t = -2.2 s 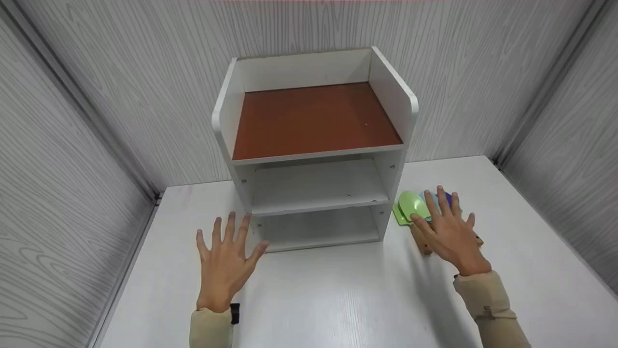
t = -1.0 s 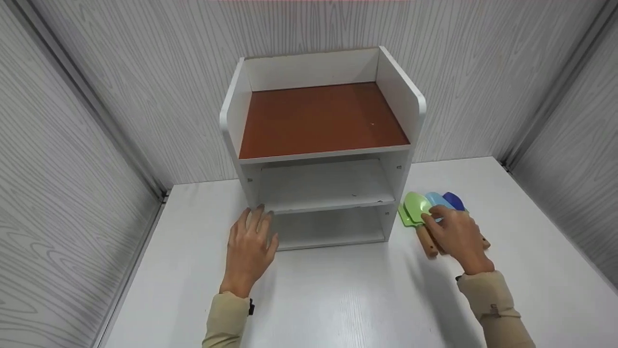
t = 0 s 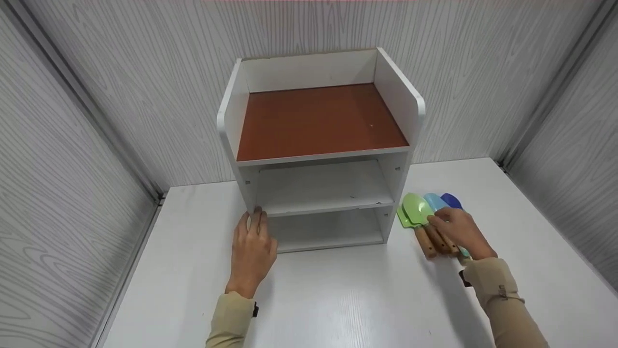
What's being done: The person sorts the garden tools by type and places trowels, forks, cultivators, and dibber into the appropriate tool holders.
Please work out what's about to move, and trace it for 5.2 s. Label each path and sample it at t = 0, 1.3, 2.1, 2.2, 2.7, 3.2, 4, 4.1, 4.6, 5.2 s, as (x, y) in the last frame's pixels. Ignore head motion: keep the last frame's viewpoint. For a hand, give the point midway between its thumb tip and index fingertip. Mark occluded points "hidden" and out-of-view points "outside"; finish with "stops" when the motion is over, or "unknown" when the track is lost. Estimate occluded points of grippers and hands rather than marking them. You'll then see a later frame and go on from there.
right hand: (426, 211) (434, 219) (428, 228) (429, 230) (425, 229) stops

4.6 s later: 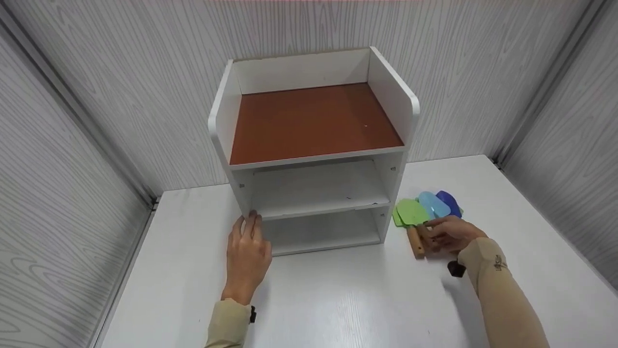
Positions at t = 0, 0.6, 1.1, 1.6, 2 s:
light green trowel with wooden handle: (416, 220) (416, 222) (415, 216) (414, 212) (415, 208)

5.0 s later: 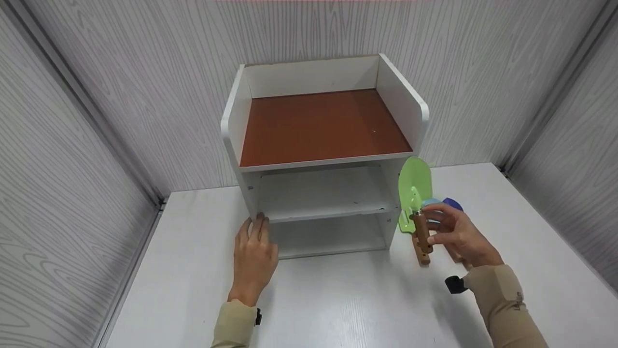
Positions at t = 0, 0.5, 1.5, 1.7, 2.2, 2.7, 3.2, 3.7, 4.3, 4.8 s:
light green trowel with wooden handle: (416, 199) (401, 198) (370, 197) (363, 197) (344, 196) (328, 194) (315, 188) (300, 183) (291, 176) (289, 165)
right hand: (418, 223) (406, 221) (378, 219) (373, 219) (358, 216) (344, 215) (329, 212) (314, 208) (303, 201) (298, 188)

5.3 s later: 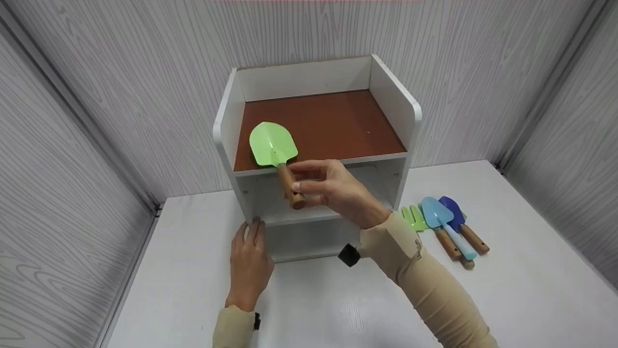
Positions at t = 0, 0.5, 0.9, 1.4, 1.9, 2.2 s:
light green trowel with wooden handle: (277, 157) (274, 148) (273, 143) (267, 134) (264, 129) (263, 130)
right hand: (284, 173) (279, 157) (273, 148) (266, 142) (266, 142) (270, 146)

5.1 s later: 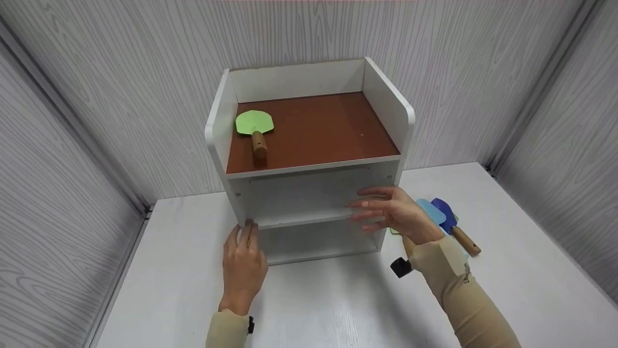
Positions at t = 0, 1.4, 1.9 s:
right hand: (355, 194) (382, 206) (394, 206)

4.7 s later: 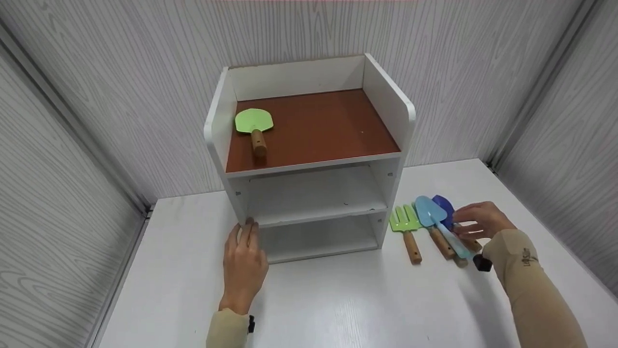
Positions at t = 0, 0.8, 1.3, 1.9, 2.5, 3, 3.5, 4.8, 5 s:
light blue trowel: (437, 223) (437, 223) (437, 223) (437, 223) (438, 224) (437, 224) (436, 225) (433, 215) (432, 212)
right hand: (447, 211) (448, 221) (447, 224) (449, 232) (449, 234) (446, 232) (444, 232) (439, 227) (438, 225)

